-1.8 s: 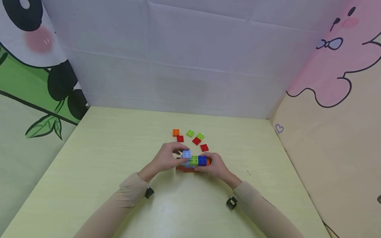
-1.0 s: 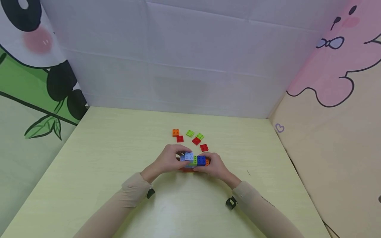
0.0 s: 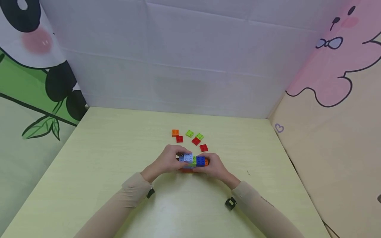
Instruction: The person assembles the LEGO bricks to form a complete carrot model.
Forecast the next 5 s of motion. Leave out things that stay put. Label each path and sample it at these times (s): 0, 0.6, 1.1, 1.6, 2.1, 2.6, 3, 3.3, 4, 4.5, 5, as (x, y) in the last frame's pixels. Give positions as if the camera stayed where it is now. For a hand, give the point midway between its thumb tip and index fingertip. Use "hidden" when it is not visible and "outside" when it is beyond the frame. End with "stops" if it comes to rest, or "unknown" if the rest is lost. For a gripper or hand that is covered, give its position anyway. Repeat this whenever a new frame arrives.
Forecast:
orange LEGO brick: (175, 133) (175, 133) (175, 133) (175, 133) (175, 133) (175, 133) (175, 133) (175, 133) (175, 133) (182, 131) (188, 136)
right hand: (189, 163) (189, 163) (188, 163) (186, 164) (187, 163) (187, 162) (182, 138) (176, 132) (173, 133) (177, 131) (184, 136)

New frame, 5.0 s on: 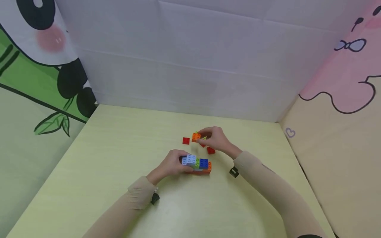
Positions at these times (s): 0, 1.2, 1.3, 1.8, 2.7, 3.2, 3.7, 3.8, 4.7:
orange LEGO brick: (196, 138) (201, 158) stops
right hand: (192, 137) (197, 158) (197, 159) (197, 160) (195, 161) stops

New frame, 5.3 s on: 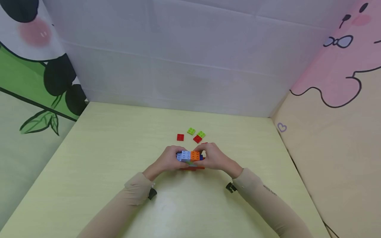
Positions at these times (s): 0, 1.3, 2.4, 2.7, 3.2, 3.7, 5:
red LEGO brick: (204, 144) (204, 144) (204, 144) (205, 146) (206, 146) (207, 145) (201, 154)
right hand: (187, 159) (191, 159) (199, 145) (198, 146) (198, 147) (199, 146) (193, 154)

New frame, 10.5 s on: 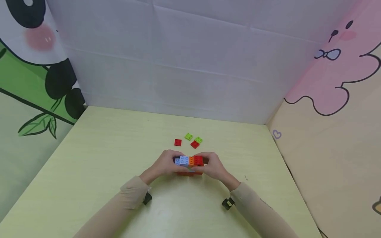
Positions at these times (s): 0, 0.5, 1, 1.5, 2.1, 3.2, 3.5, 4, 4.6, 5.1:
red LEGO brick: (177, 143) (177, 143) (178, 142) (180, 147) (178, 148) (180, 154) stops
left hand: (184, 164) (173, 144) (173, 142) (175, 146) (174, 148) (177, 154) (178, 155) stops

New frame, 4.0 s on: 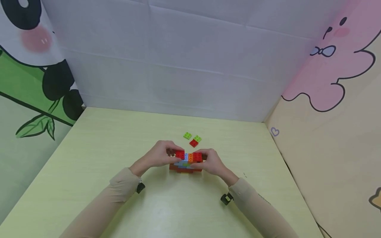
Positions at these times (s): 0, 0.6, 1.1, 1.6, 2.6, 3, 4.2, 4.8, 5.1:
right hand: (186, 159) (186, 159) (185, 159) (185, 159) (185, 160) (185, 160) (188, 144) stops

